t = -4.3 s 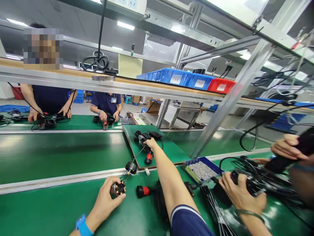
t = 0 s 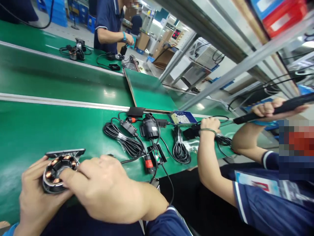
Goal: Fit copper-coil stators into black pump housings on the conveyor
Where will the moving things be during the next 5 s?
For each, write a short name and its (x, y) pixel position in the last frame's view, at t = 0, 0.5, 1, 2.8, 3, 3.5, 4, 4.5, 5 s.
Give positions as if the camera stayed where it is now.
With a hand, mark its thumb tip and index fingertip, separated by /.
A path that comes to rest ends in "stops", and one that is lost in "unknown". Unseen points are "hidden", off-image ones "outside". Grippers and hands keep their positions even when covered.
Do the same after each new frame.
copper-coil stator with wired black cap: (60, 170) (72, 163) (81, 157) (86, 155) (81, 159) (75, 164) (79, 164) (73, 161) hidden
black pump housing: hidden hidden (81, 159) (80, 159) (78, 163) (85, 163) (89, 161) (83, 160) hidden
right hand: (70, 185)/(66, 178) outside/(67, 213) (105, 182)/(106, 140) (83, 178)/(74, 141) (83, 176)/(77, 141) (85, 178)/(89, 132) (85, 174)/(95, 133) (81, 178)/(88, 149) (135, 131)/(139, 126)

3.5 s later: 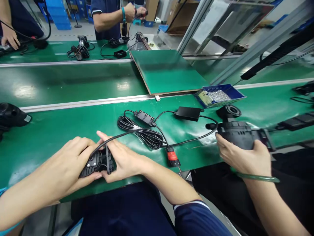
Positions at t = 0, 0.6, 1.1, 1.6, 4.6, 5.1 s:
copper-coil stator with wired black cap: (91, 164) (93, 163) (89, 161) hidden (110, 145) (110, 145)
black power cable with adapter and red plug: (141, 131) (141, 131) (141, 131) (141, 130) (149, 122) (155, 122)
black pump housing: (99, 162) (102, 161) (97, 159) hidden (93, 143) (93, 143)
left hand: (103, 171)/(99, 149) (106, 164)/(109, 148) unknown
right hand: (101, 176)/(98, 132) (100, 173)/(103, 132) (97, 177)/(98, 149) (150, 123)/(154, 116) (182, 126)/(193, 112) (241, 121)/(203, 117)

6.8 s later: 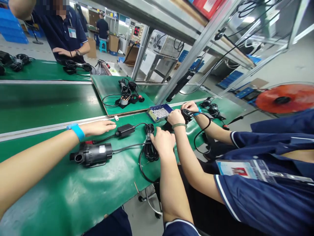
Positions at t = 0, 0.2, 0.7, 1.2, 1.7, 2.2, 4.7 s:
copper-coil stator with wired black cap: (108, 151) (108, 151) (113, 150) (129, 146) stops
black pump housing: (92, 155) (92, 155) (100, 151) (119, 141) stops
copper-coil stator with wired black cap: (124, 102) (124, 102) (124, 102) (124, 102) (124, 102) (125, 99) outside
black power cable with adapter and red plug: (128, 87) (128, 87) (128, 87) (128, 87) (128, 87) (128, 87) (97, 102)
right hand: (150, 134)/(156, 131) (138, 135)/(139, 121) (139, 123)/(140, 116) (157, 121)/(160, 114) (154, 121)/(149, 119) (126, 105)/(129, 92) (95, 167)/(96, 156)

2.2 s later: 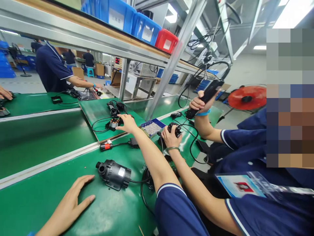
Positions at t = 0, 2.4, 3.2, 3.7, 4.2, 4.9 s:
copper-coil stator with wired black cap: (114, 123) hidden outside outside outside hidden
black power cable with adapter and red plug: (117, 108) (87, 131) (90, 130) stops
right hand: (117, 129)/(118, 115) (84, 224)/(86, 203) unknown

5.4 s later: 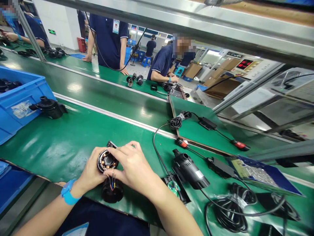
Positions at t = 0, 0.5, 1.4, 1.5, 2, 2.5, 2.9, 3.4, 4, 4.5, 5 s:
black pump housing: (108, 161) (94, 150) (105, 162) (106, 161) (105, 165) (104, 162) (99, 169) (107, 164) (101, 164) (103, 168) (105, 166)
copper-coil stator with wired black cap: (108, 161) (93, 150) (104, 161) (105, 161) (106, 162) (110, 153) (103, 161) (101, 163) (95, 162) (96, 167) (101, 164)
left hand: (114, 168)/(109, 151) (106, 157)/(86, 135) (107, 170)/(103, 167) (107, 168)/(102, 167) (110, 170)/(105, 166) (107, 169)/(106, 167) (84, 167)/(89, 159) (109, 171)/(114, 152) (99, 171)/(105, 151) (101, 173)/(111, 155) (111, 180)/(111, 151)
right hand: (102, 170)/(106, 151) (108, 211)/(91, 193) (119, 158)/(116, 137) (117, 156)/(117, 134) (105, 154)/(124, 124) (104, 166)/(108, 136) (100, 182)/(101, 147) (102, 180)/(103, 148) (96, 176)/(105, 142) (98, 177)/(107, 142) (96, 179)/(111, 142)

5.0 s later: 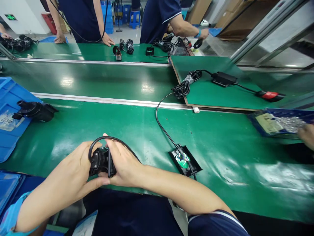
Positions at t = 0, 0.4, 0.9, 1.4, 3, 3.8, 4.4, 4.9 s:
black pump housing: (104, 162) (100, 165) (115, 146) (124, 134) (202, 127) (204, 129) stops
copper-coil stator with wired black cap: (98, 161) (91, 165) (116, 155) (132, 148) (203, 140) stops
black power cable with adapter and red plug: (187, 84) (187, 84) (187, 84) (186, 82) outside outside stops
copper-coil stator with wired black cap: hidden hidden hidden hidden (216, 70) (209, 70) (177, 113) (136, 136)
left hand: (111, 177)/(105, 146) (106, 188)/(92, 151) unknown
right hand: (97, 178)/(102, 136) (99, 175)/(95, 151) (166, 133)/(175, 120) (253, 143)/(249, 144) (249, 103)/(254, 96) (202, 71)/(201, 72) (185, 91)/(180, 91) (201, 65)/(204, 62)

